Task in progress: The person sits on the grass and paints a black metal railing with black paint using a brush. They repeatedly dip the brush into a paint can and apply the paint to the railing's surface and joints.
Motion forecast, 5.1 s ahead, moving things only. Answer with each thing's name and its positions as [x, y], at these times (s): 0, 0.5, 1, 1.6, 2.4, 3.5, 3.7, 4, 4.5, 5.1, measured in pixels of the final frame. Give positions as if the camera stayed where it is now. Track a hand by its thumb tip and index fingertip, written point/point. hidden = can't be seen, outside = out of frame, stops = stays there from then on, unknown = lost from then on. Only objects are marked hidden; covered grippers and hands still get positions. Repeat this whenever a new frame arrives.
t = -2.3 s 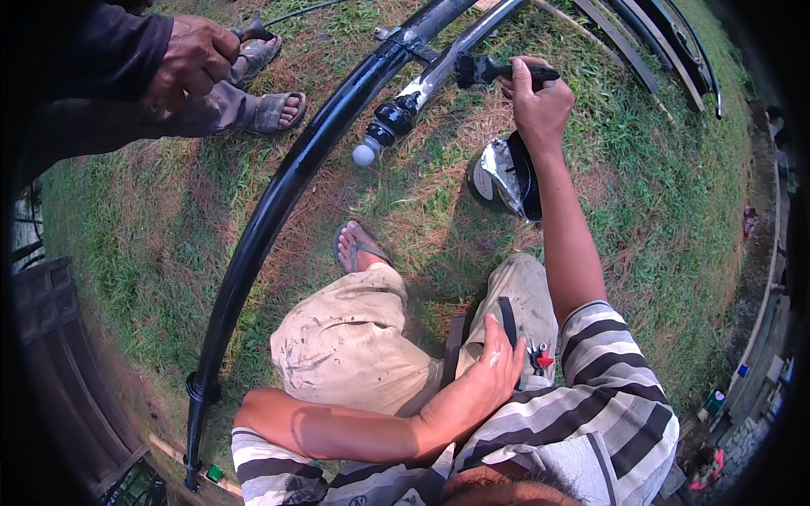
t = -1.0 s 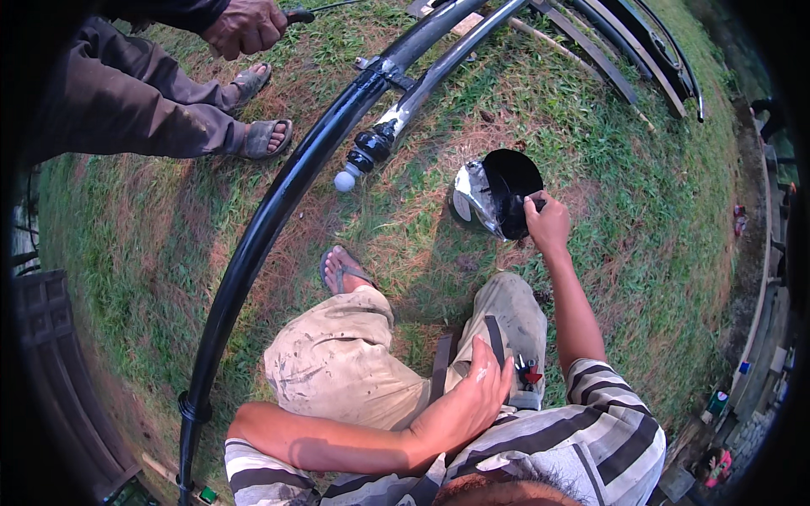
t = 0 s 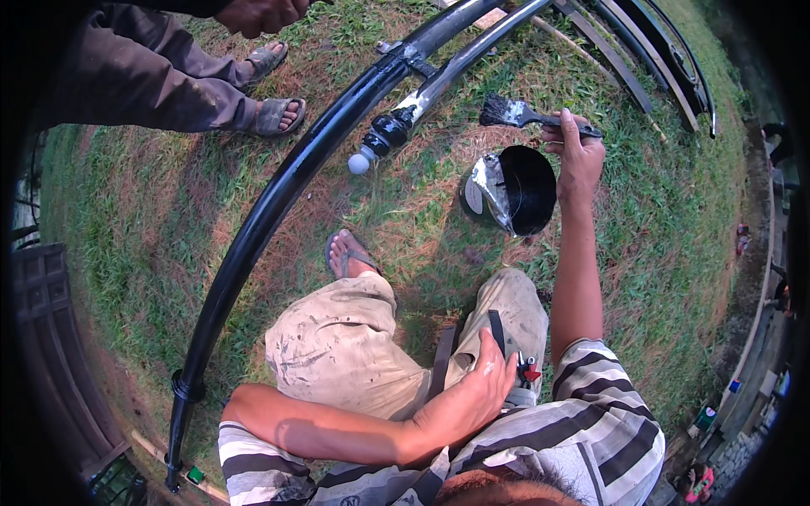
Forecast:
black-handled paintbrush: [534, 116] [429, 71] [447, 116] [487, 171] [613, 250] [434, 129] [422, 144] [421, 142] [435, 137] [427, 146]
green paint can with peeled-back lid: [509, 191] [509, 191] [509, 191] [509, 191] [513, 178] [536, 142] stops
left hand: [489, 386]/[511, 349] [483, 378]/[503, 341] [479, 379]/[505, 345] [481, 381]/[503, 343] [492, 137]/[486, 138] [437, 357]/[435, 328] [407, 399]/[416, 372] [378, 419]/[393, 404] [358, 421]/[379, 406] [362, 441]/[367, 427]
right hand: [563, 112]/[550, 117] [438, 39]/[445, 61] [470, 112]/[463, 112] [519, 194]/[502, 179] [628, 275]/[617, 261] [463, 138]/[446, 136] [448, 150]/[434, 148] [444, 155]/[431, 152] [464, 154]/[451, 150] [447, 165]/[438, 164]

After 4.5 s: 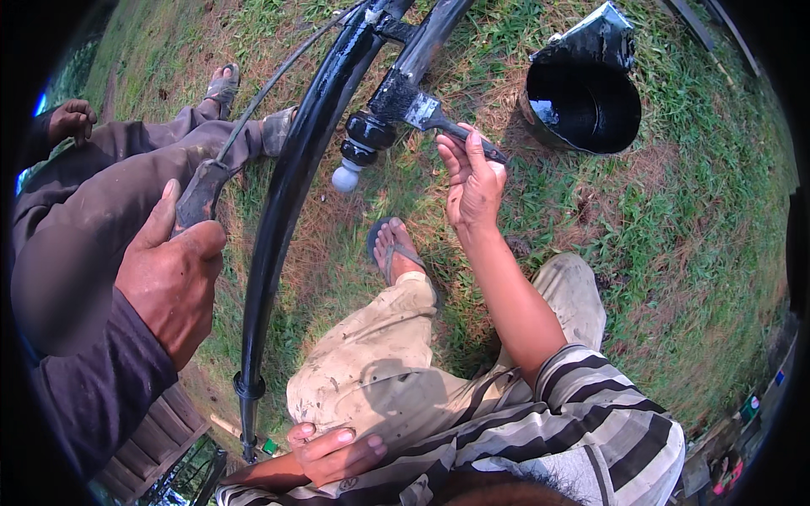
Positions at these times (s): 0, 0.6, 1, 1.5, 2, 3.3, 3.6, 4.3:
black-handled paintbrush: [437, 120] [439, 123] [431, 129] [425, 96] [459, 78] [422, 121] [404, 97] [394, 97]
left hand: [359, 457]/[376, 448] [366, 469]/[370, 459] [372, 473]/[372, 461] [372, 464]/[387, 456] [376, 459]/[391, 452] [162, 292]/[179, 323] [348, 447]/[369, 440] [365, 445]/[383, 442]
right hand: [479, 136]/[464, 131] [468, 143]/[456, 143] [462, 140]/[448, 139] [462, 81]/[458, 82] [491, 69]/[488, 74] [444, 125]/[433, 121] [435, 98]/[421, 95] [413, 79]/[391, 82]

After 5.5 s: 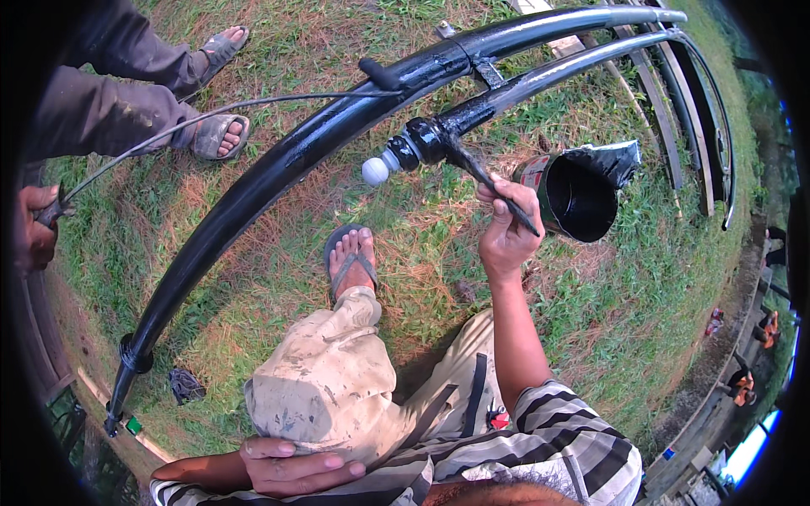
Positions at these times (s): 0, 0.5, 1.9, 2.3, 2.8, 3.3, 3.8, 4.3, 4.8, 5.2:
black-handled paintbrush: [478, 171] [489, 171] [456, 115] [436, 107] [441, 186] [539, 170] [565, 195] [576, 210] [578, 214] [594, 223]
right hand: [499, 194]/[499, 183] [495, 174]/[498, 169] [457, 119]/[465, 108] [446, 112]/[431, 89] [449, 232]/[434, 210] [565, 182]/[569, 169] [562, 194]/[566, 188] [575, 210]/[579, 203] [578, 209]/[583, 206] [603, 211]/[602, 214]

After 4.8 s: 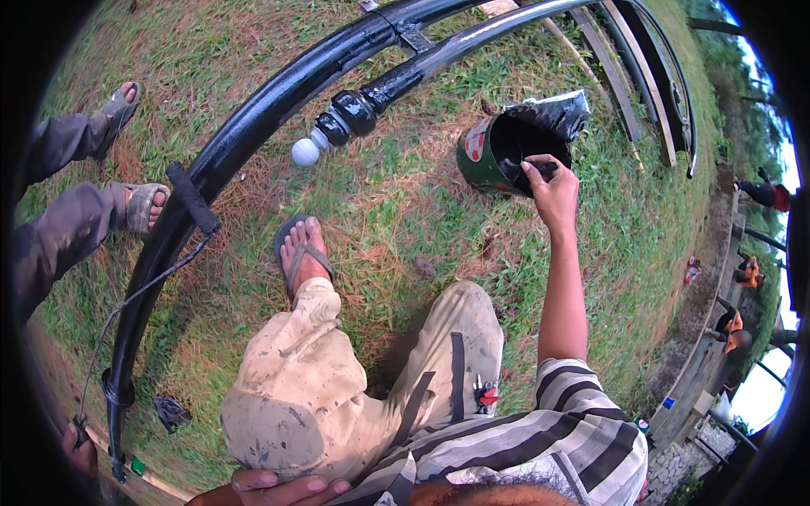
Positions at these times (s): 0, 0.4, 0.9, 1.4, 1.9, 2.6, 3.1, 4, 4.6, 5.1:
black-handled paintbrush: [528, 170] [548, 176] [468, 154] [380, 158] [369, 191] [339, 121] [302, 155] [371, 197] [377, 182] [365, 171]
left hand: [305, 475]/[331, 474] [315, 482]/[341, 480] [321, 482]/[347, 481] [320, 483]/[344, 484] [295, 484]/[336, 492] [300, 491]/[326, 491] [284, 486]/[308, 486] [305, 502]/[324, 500] stops
right hand: [527, 165]/[532, 160] [555, 163]/[555, 167] [515, 153]/[507, 147] [426, 174]/[424, 166] [406, 201]/[400, 193] [365, 136]/[359, 120] [360, 126]/[343, 115] [388, 214]/[393, 206] [380, 201]/[383, 191] [359, 197]/[366, 191]

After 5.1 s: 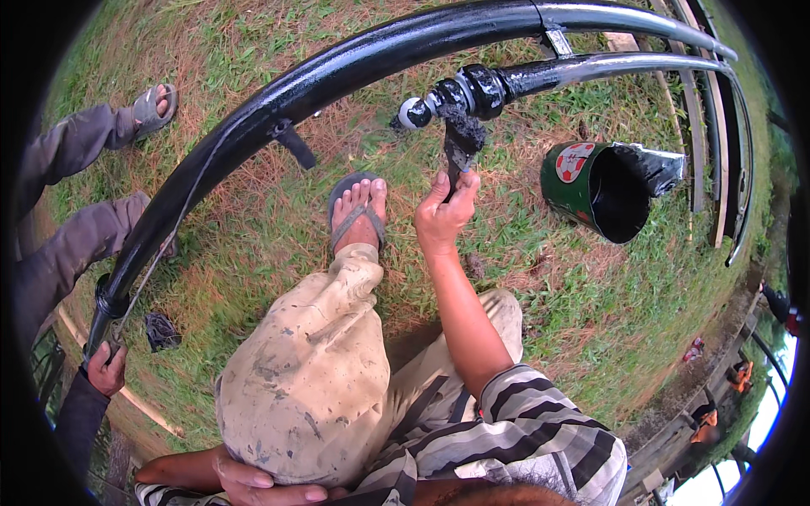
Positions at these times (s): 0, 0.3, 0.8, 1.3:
black-handled paintbrush: [457, 152] [456, 160] [425, 163] [443, 164]
right hand: [441, 177]/[451, 173] [443, 179]/[456, 169] [425, 188]/[426, 187] [444, 183]/[438, 189]

